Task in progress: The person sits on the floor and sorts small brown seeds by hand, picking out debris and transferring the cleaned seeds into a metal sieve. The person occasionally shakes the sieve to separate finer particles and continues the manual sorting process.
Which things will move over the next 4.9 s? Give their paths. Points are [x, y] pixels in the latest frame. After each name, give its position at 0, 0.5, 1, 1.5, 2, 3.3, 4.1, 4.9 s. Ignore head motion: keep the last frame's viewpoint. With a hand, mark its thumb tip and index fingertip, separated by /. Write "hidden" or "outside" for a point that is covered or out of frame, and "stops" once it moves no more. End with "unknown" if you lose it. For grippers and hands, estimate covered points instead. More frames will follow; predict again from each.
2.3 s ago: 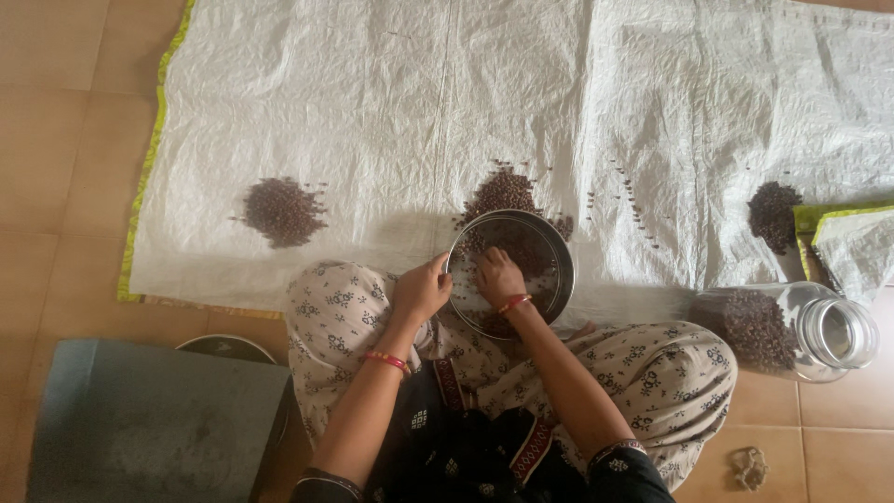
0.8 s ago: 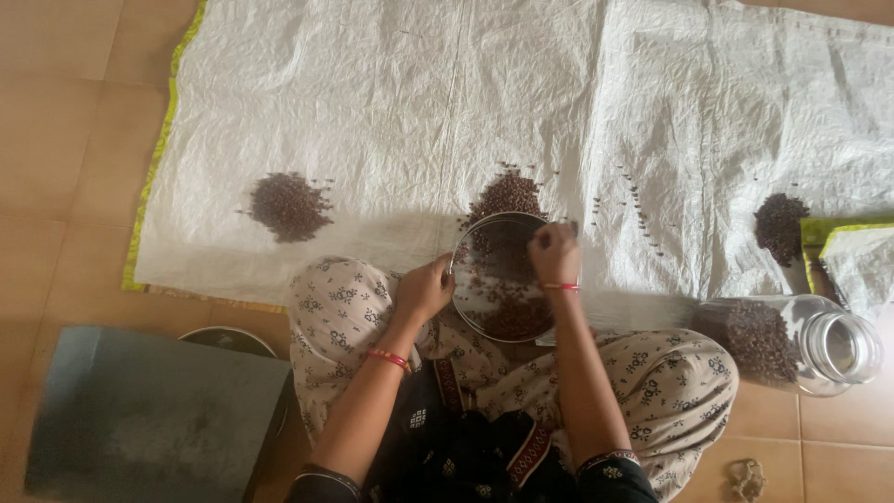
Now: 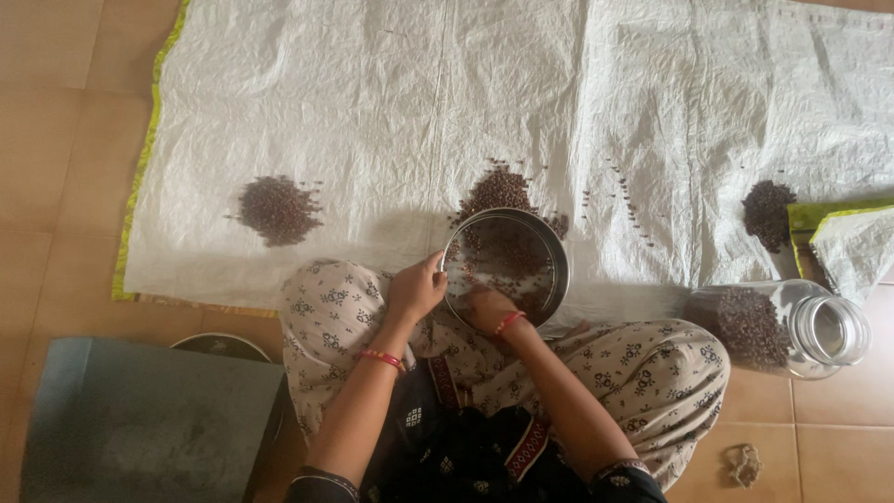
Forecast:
right hand: [477, 309]/[462, 301] [499, 277]/[495, 265] [450, 288]/[451, 284] [528, 244]/[531, 245] [502, 285]/[505, 289] [529, 288]/[526, 283] [543, 276]/[547, 254] [510, 308]/[517, 299]

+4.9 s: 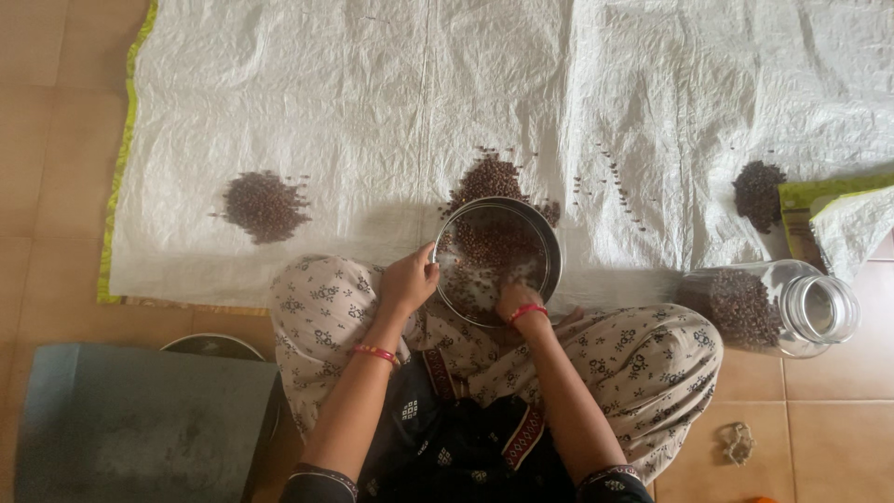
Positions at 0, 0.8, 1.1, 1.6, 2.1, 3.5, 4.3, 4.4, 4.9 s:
round metal sieve: [497, 261] [499, 260] [498, 261] [498, 259] [497, 261] [461, 248] [510, 261] [496, 255] [490, 255]
left hand: [435, 266]/[432, 241] [436, 265]/[433, 239] [437, 265]/[434, 238] [436, 265]/[433, 237] [436, 265]/[433, 240] [380, 238]/[395, 226] [422, 265]/[441, 242] [419, 260]/[432, 238] [414, 254]/[431, 238]
right hand: [504, 297]/[511, 288] [493, 300]/[490, 299] [519, 284]/[508, 280] [503, 282]/[491, 259] [471, 299]/[458, 280] [516, 263]/[531, 237] [578, 235]/[568, 223] [565, 243]/[560, 222] [561, 244]/[560, 222]

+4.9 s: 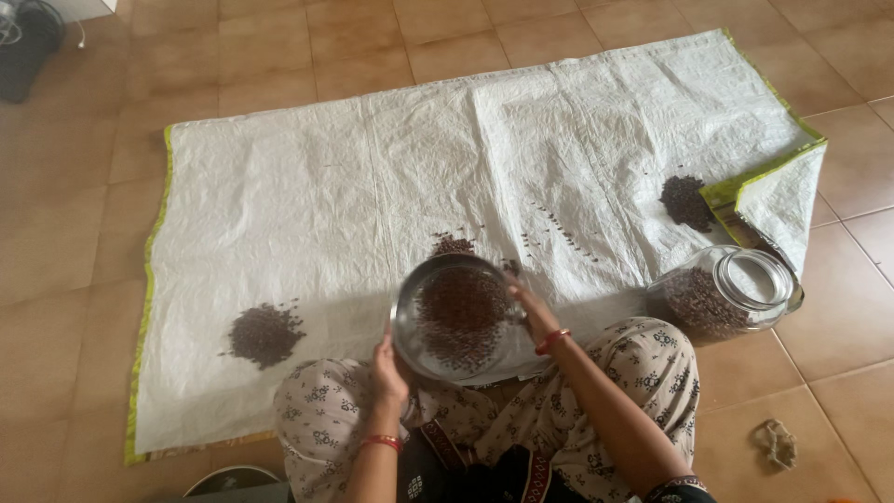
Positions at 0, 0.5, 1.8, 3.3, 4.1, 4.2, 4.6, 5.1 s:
left hand: [386, 334]/[403, 319] [376, 337]/[389, 323] [397, 329]/[399, 312] [374, 325]/[379, 304] [374, 327]/[394, 314] [366, 327]/[382, 307] [374, 327]/[390, 313] [371, 325]/[384, 304]
right hand: [510, 290]/[509, 274] [508, 290]/[502, 277] [515, 287]/[516, 276] [501, 291]/[495, 280] [511, 284]/[504, 272] [500, 291]/[495, 279] [504, 289]/[501, 280] [496, 291]/[491, 278]

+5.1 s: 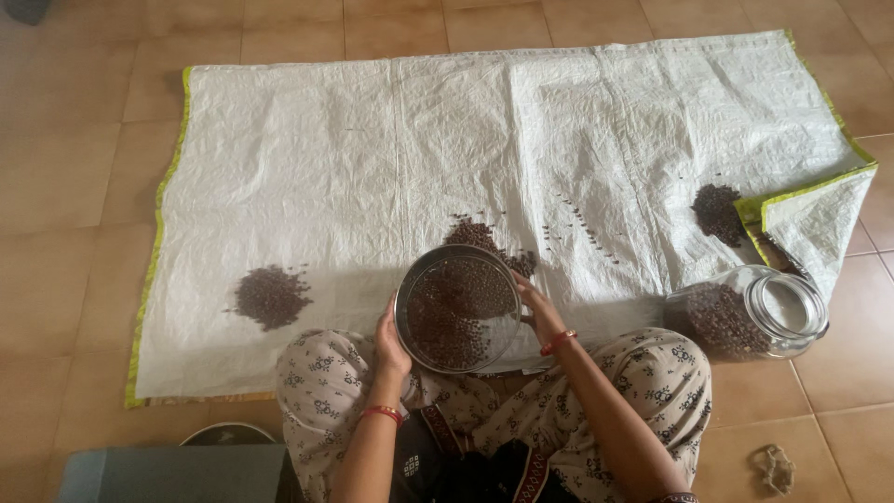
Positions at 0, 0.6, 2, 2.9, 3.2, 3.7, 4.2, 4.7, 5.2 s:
round metal sieve: [458, 309] [491, 304] [491, 302] [481, 307] [478, 301] [395, 265] [230, 283] [208, 275] [217, 270]
left hand: [387, 306]/[401, 286] [413, 314]/[426, 290] [410, 314]/[421, 295] [418, 313]/[418, 294] [424, 328]/[429, 320] [368, 312]/[364, 318] [232, 312]/[211, 324] [235, 304]/[187, 313] [248, 314]/[192, 311]
right hand: [517, 286]/[512, 271] [552, 268]/[544, 264] [558, 268]/[546, 259] [533, 294]/[533, 266] [535, 296]/[535, 272] [547, 285]/[536, 273] [542, 284]/[536, 272] [531, 293]/[531, 279] [517, 297]/[523, 280]

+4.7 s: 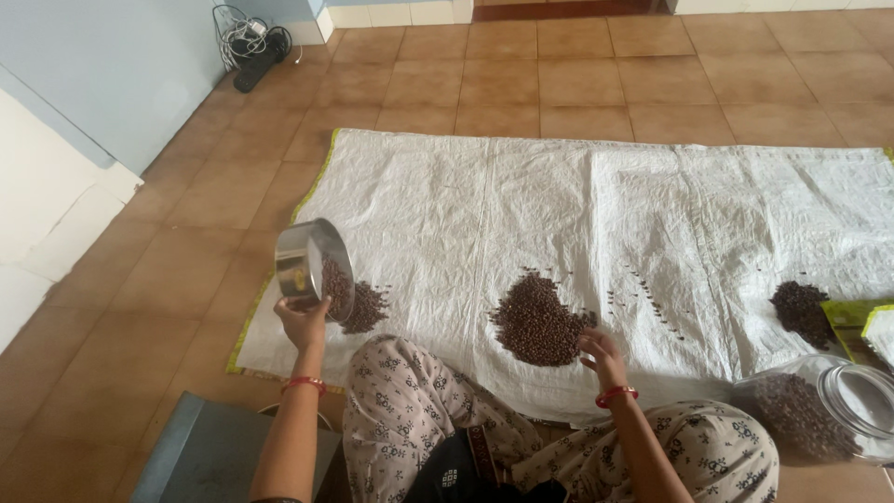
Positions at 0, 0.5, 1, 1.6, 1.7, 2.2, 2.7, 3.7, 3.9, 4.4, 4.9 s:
round metal sieve: [314, 270] [323, 265] [339, 261] [453, 272] [501, 288] [607, 295] [587, 287] [593, 293] [584, 297] [503, 329] [504, 324]
left hand: [327, 296]/[292, 296] [337, 305]/[298, 293] [345, 308]/[304, 286] [426, 315]/[408, 303] [471, 315]/[465, 316] [521, 318]/[501, 306] [519, 310]/[488, 295] [536, 285]/[529, 270] [508, 302]/[501, 285] [440, 307]/[442, 306] [442, 310]/[460, 317]
right hand: [583, 338]/[585, 327] [569, 340]/[577, 327] [563, 344]/[570, 329] [567, 339]/[565, 333] [575, 335]/[574, 332] [616, 337]/[638, 330] [592, 336]/[627, 317] [600, 329]/[615, 332] [599, 331]/[596, 338] [549, 351]/[539, 356] [561, 338]/[547, 343]

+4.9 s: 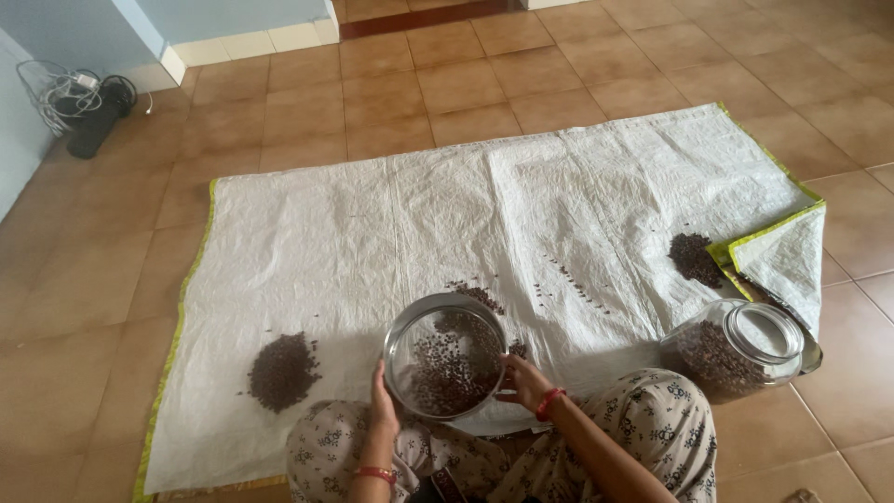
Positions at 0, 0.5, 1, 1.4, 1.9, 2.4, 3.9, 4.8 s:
round metal sieve: [446, 356] [446, 357] [411, 329] [429, 334] [432, 335] [460, 347] [437, 336] [462, 359]
left hand: [379, 361]/[400, 360] [405, 364]/[387, 365] [396, 378]/[371, 367] [407, 381]/[381, 367] [410, 375]/[382, 360] [421, 378]/[407, 356] [416, 374]/[385, 357] [418, 383]/[401, 357]
right hand: [503, 355]/[492, 362] [521, 342]/[498, 349] [479, 372]/[493, 339] [486, 354]/[490, 346] [505, 300]/[508, 315] [465, 316]/[465, 311] [507, 301]/[508, 323] [528, 335]/[497, 351]

